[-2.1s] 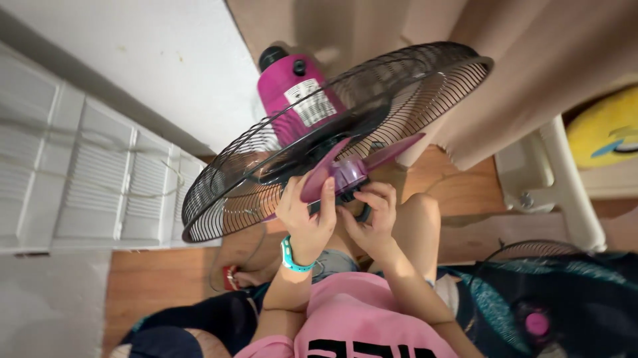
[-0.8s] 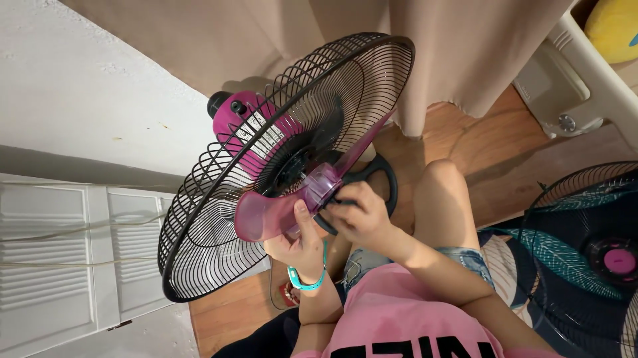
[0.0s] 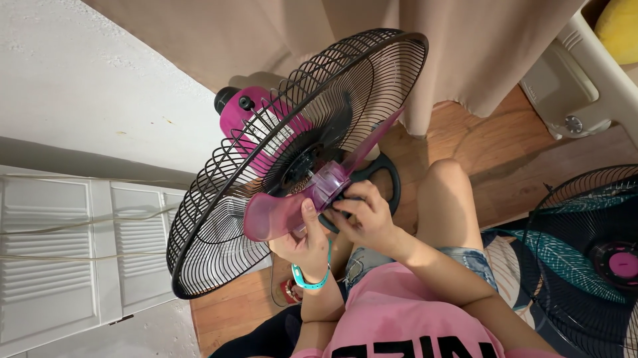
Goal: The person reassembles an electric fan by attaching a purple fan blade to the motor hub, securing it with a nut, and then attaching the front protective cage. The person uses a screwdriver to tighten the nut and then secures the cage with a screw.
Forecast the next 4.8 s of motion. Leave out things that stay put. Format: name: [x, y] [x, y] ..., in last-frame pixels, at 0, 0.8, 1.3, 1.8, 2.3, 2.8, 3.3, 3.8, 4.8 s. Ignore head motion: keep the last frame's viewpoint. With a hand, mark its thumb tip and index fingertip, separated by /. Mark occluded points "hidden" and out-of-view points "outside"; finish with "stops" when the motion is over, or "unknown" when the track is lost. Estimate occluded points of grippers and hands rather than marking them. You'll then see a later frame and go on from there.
right hand: [331, 209]/[340, 202] [330, 209]/[340, 202] [329, 210]/[343, 198] [327, 210]/[340, 204] [330, 210]/[344, 197] [338, 204]/[348, 187] [329, 212]/[341, 203] [334, 211]/[343, 200] [329, 212]/[333, 207]

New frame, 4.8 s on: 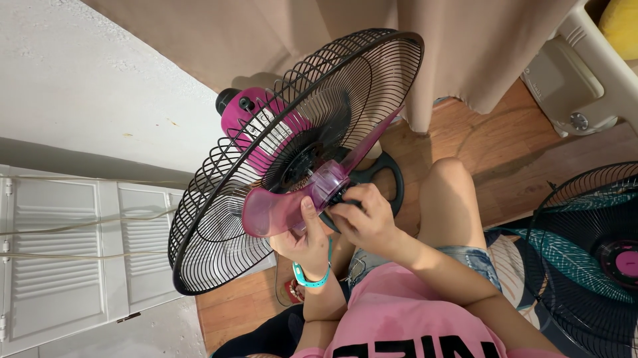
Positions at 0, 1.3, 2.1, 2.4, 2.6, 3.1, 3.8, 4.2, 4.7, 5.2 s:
black fan blade nut: [340, 196] [340, 197] [339, 195] [337, 198] [337, 198] [371, 198] stops
purple fan blade: [328, 181] [328, 182] [327, 180] [325, 181] [325, 181] [355, 185] stops
front fan cage with pink badge: [603, 259] [603, 259] [603, 259] [603, 259] [603, 259] [603, 259] [603, 259] [603, 259] outside outside
left hand: [304, 196]/[296, 194] [304, 197]/[298, 194] [302, 197]/[295, 194] [301, 198]/[296, 194] [305, 195]/[292, 193] [405, 238]/[406, 238] [541, 278]/[547, 275] [542, 281]/[548, 277] [533, 269]/[551, 265] [530, 255]/[555, 249]
right hand: [331, 211]/[335, 206] [338, 203]/[347, 187] [330, 210]/[338, 204] [330, 210]/[340, 191] [332, 211]/[342, 190] [471, 218]/[482, 213] [576, 267]/[586, 269] [522, 279]/[542, 261] [524, 281]/[530, 271] [610, 302]/[623, 292]

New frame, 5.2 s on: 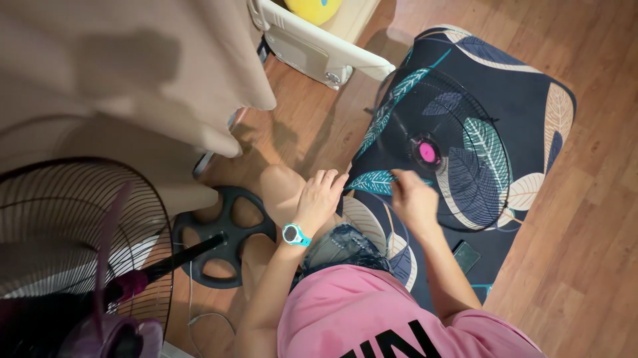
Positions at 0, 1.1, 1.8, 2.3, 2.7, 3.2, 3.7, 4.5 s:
front fan cage with pink badge: [439, 151] [430, 95] [406, 81] [311, 118] [202, 200] outside outside outside
left hand: [337, 190]/[345, 174] [276, 135]/[258, 115] [293, 134]/[301, 117] [207, 219]/[211, 193] [161, 336]/[186, 318] outside outside outside
right hand: [393, 183]/[393, 171] [581, 182]/[602, 162] [574, 129]/[582, 99] [454, 96]/[440, 78] [348, 114]/[336, 111] [293, 201]/[284, 139] [248, 182]/[258, 156] [224, 65]/[246, 87]

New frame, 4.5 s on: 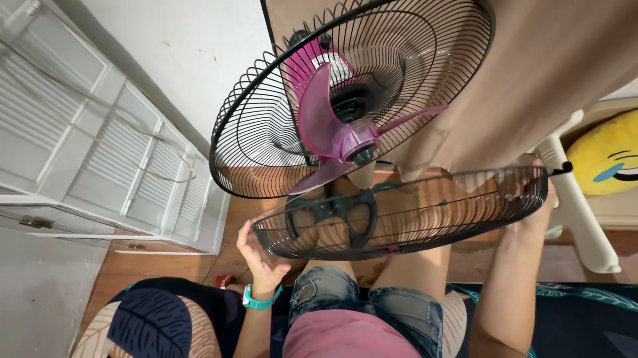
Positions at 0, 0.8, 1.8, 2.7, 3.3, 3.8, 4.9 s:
front fan cage with pink badge: [401, 214] [371, 150] [364, 133] [366, 130] [368, 135] [368, 134] [353, 139]
left hand: [289, 265]/[246, 223] [275, 231]/[218, 202] [284, 219]/[220, 199] [290, 214]/[229, 195] [290, 210]/[231, 192] [242, 202]/[232, 191] [214, 168]/[210, 162]
right hand: [540, 159]/[531, 178] [506, 111]/[489, 108] [481, 73]/[467, 72] [493, 81]/[474, 58] [498, 81]/[478, 66] [505, 67]/[484, 53] [511, 116]/[492, 94]

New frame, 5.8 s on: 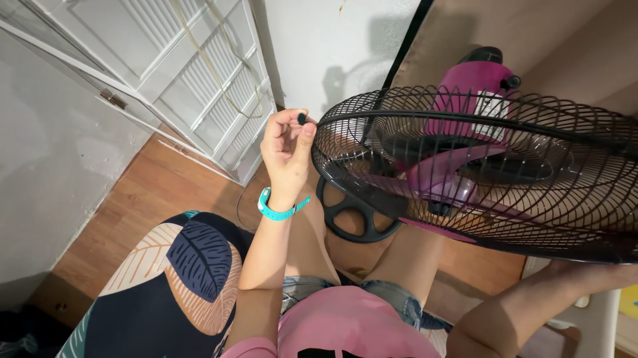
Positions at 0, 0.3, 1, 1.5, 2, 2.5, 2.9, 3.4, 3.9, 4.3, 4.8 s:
front fan cage with pink badge: [469, 187] [470, 187] [481, 185] [473, 180] [464, 175] [465, 174] [463, 173] [466, 174] [465, 174] [467, 175] [443, 166]
left hand: [311, 127]/[303, 114] [309, 129]/[301, 114] [318, 147]/[301, 115] [361, 197]/[299, 116] [362, 189]/[303, 108] [364, 191]/[303, 111] [359, 192]/[300, 112] [358, 192]/[300, 111] [358, 191]/[308, 115] [359, 192]/[306, 113] [377, 204]/[303, 122]
right hand: outside/[637, 204] outside outside outside/[629, 235] [631, 238]/[627, 237] [627, 232]/[624, 230] [634, 232]/[630, 229] outside/[636, 233] [637, 236]/[629, 235] outside/[629, 234] [625, 232]/[620, 230]

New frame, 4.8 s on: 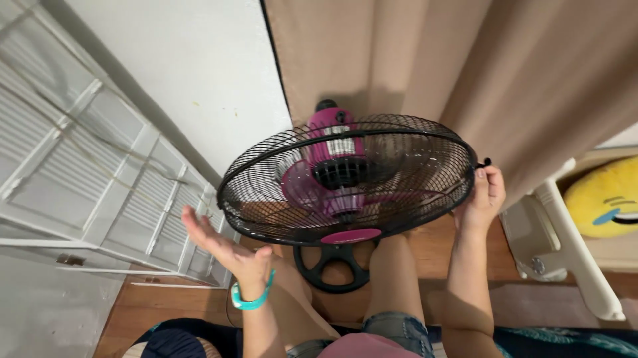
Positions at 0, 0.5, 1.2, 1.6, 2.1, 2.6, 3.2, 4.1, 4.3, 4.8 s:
front fan cage with pink badge: [347, 189] [340, 186] [342, 186] [338, 187] [337, 185] [336, 186] [334, 187] [337, 185] [336, 186] [334, 179]
left hand: [275, 246]/[189, 216] [479, 170]/[479, 133] [459, 172]/[470, 135] [454, 175]/[470, 133] [466, 170]/[467, 136] [461, 174]/[469, 139] [463, 224]/[482, 194] [367, 236]/[360, 229] stops
right hand: [481, 170]/[478, 170] [476, 169]/[472, 167] [479, 165]/[483, 156] [477, 167]/[481, 165] [474, 167]/[472, 165] [479, 160]/[474, 159] [481, 175]/[474, 170] [390, 205]/[378, 201] [392, 204]/[385, 201] [398, 209]/[393, 201]

